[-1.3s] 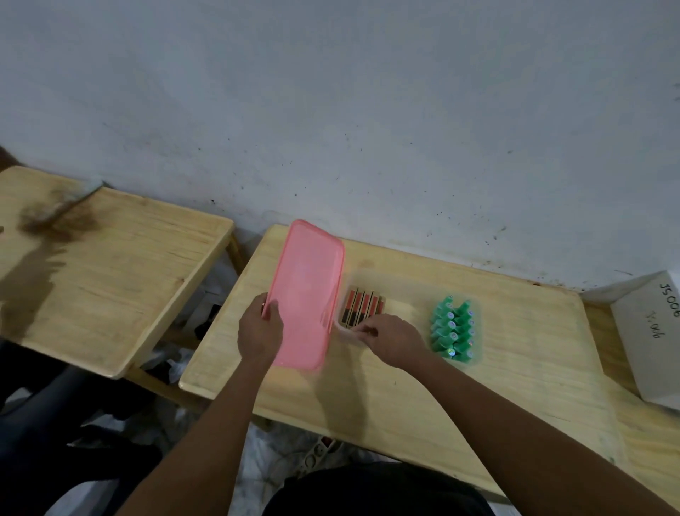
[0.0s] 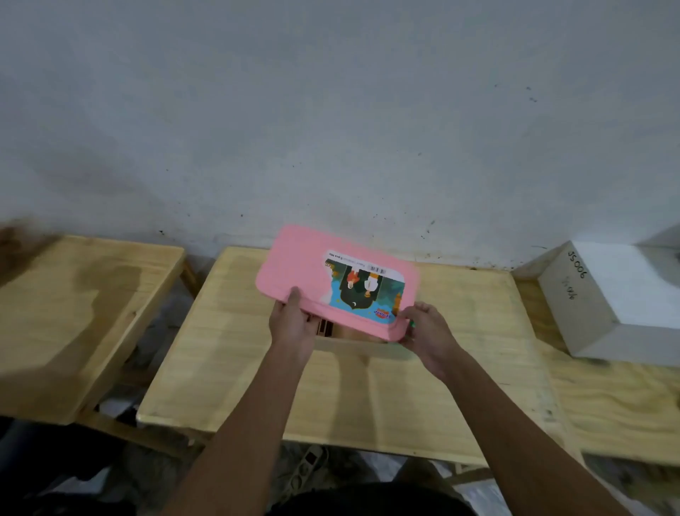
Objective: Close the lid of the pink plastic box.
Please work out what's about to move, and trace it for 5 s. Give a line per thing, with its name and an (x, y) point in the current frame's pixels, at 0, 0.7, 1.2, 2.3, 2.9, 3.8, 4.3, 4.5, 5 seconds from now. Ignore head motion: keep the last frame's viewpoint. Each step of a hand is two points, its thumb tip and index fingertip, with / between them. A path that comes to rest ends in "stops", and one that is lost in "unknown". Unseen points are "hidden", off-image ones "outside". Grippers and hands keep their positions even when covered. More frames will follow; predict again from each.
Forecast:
pink plastic lid with picture sticker: (338, 282) (350, 314) (363, 302) (358, 313) (356, 313) (357, 312) (356, 312) (357, 313) (374, 274)
clear plastic box with small items: (363, 338) (363, 338) (363, 338) (363, 338) hidden hidden hidden hidden (377, 291)
left hand: (302, 291)/(301, 282) (327, 276)/(326, 284) (293, 297)/(301, 297) (306, 303)/(300, 277) (325, 289)/(311, 269) (317, 297)/(302, 279) (314, 296)/(295, 290) (308, 293)/(307, 313) (328, 257)/(329, 273)
right hand: (397, 315)/(403, 308) (388, 253)/(388, 261) (426, 297)/(421, 299) (401, 296)/(406, 276) (387, 291)/(394, 281) (394, 308)/(409, 295) (398, 307)/(413, 295) (408, 312)/(407, 306) (420, 273)/(421, 266)

